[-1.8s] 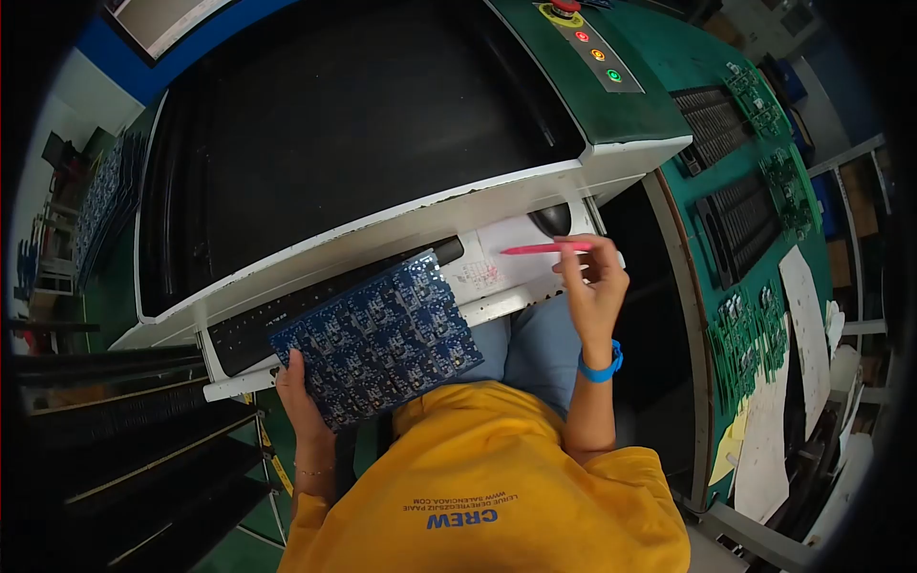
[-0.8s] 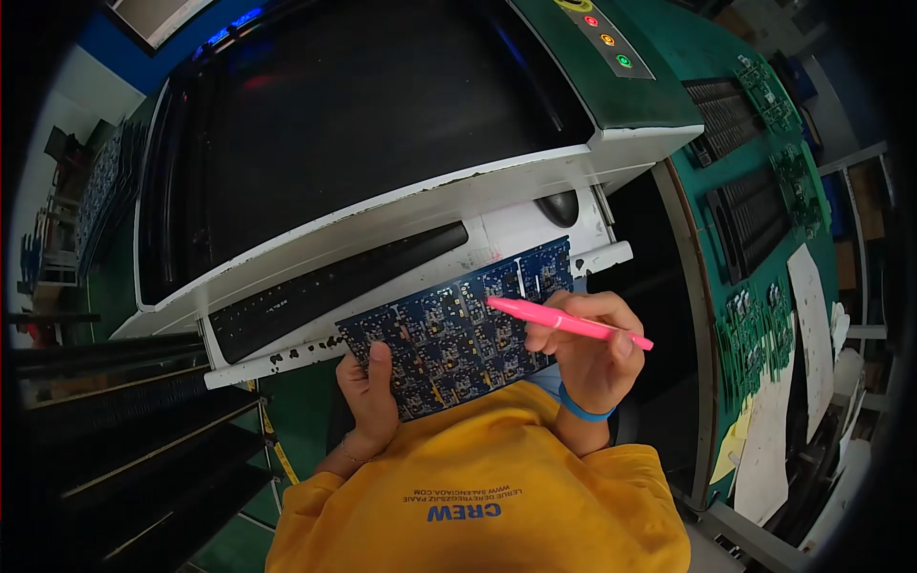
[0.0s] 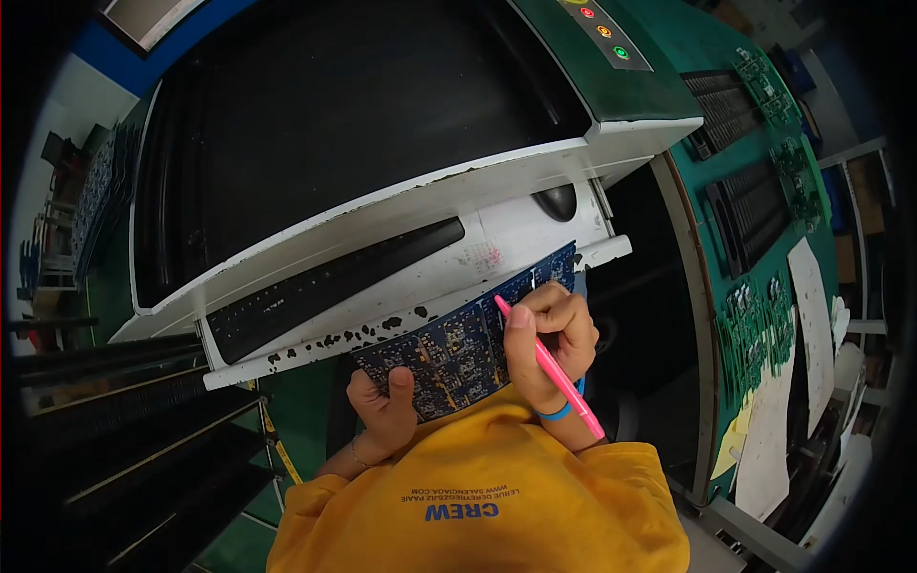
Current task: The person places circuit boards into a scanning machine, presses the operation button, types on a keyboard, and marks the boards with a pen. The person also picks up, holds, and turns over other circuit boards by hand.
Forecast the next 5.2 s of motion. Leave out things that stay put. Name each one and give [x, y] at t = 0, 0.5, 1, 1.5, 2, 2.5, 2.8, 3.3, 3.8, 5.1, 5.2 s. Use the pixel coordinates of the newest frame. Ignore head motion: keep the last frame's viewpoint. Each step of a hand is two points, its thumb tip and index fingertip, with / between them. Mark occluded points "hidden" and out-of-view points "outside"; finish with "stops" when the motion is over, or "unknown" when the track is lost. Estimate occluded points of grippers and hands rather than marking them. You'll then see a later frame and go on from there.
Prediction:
blue circuit board: [461, 348] [451, 333] [356, 261] [87, 193] hidden hidden hidden hidden hidden hidden hidden
pink pen: [549, 367] [631, 324] [596, 324] [600, 319] [503, 256] [469, 228] stops
green circuit board panel: [778, 322] [778, 322] [778, 322] [778, 322] [778, 322] [778, 322] [778, 322] [779, 319] [803, 344] [720, 375] [722, 375]
left hand: [403, 373]/[416, 364] [353, 340]/[381, 333] [303, 352]/[310, 323] [60, 241]/[71, 233] [109, 275]/[133, 286] [317, 228]/[341, 274] [479, 335]/[471, 369] [629, 359]/[594, 377] [715, 349]/[696, 354] [686, 358]/[697, 327] [691, 358]/[701, 327]
right hand: [506, 307]/[532, 329] [571, 286]/[602, 283] [557, 313]/[570, 283] [574, 292]/[587, 294] [510, 274]/[518, 247] [618, 320]/[624, 292] [795, 353]/[806, 340] [775, 356]/[801, 320] [797, 382]/[835, 353] [756, 425]/[772, 416] [758, 425]/[772, 416]

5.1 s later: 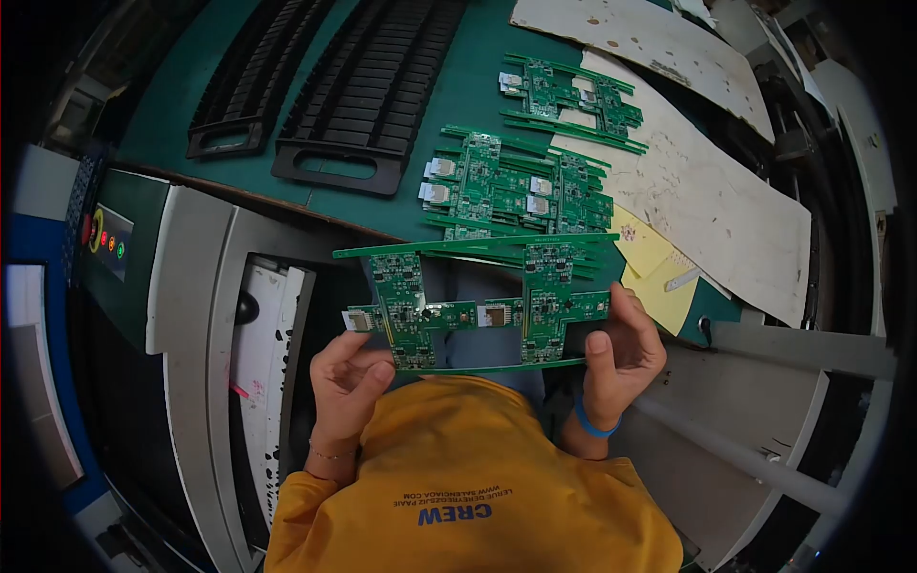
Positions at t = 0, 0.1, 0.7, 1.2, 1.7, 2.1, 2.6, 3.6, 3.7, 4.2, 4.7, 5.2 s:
left hand: [388, 366]/[377, 318] [390, 364]/[378, 315] [392, 374]/[379, 324] [394, 390]/[377, 333] [396, 380]/[383, 328] [392, 372]/[378, 324] [390, 370]/[376, 320] [387, 381]/[374, 331] [388, 380]/[373, 329] [380, 368]/[369, 318] [380, 371]/[373, 320] [393, 387]/[379, 332]
right hand: [587, 333]/[617, 287] [591, 330]/[618, 286] [586, 320]/[611, 274] [582, 314]/[610, 270] [586, 318]/[613, 273] [587, 327]/[615, 281] [584, 330]/[612, 286] [578, 322]/[606, 275] [577, 323]/[608, 277] [576, 336]/[605, 290] [573, 336]/[606, 282] [572, 316]/[608, 264]

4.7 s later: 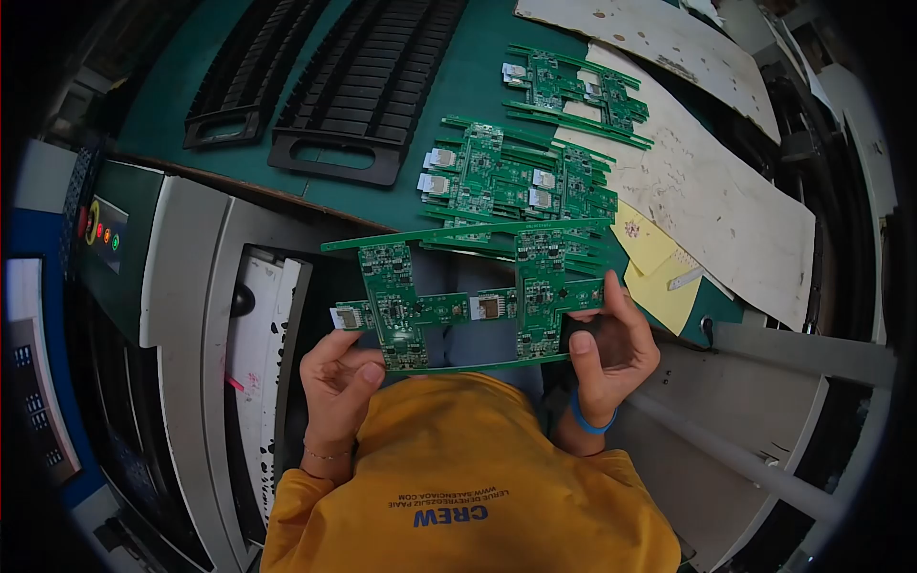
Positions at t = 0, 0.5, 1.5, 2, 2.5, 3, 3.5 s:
left hand: [375, 367]/[369, 313] [389, 383]/[375, 326] [383, 380]/[370, 325] [373, 370]/[367, 316] [369, 363]/[367, 311] [369, 369]/[366, 311] [370, 378]/[362, 314]
right hand: [573, 333]/[608, 279] [573, 313]/[611, 260] [571, 316]/[607, 264] [571, 331]/[610, 273] [566, 338]/[608, 279] [565, 329]/[604, 271] [564, 320]/[600, 265]

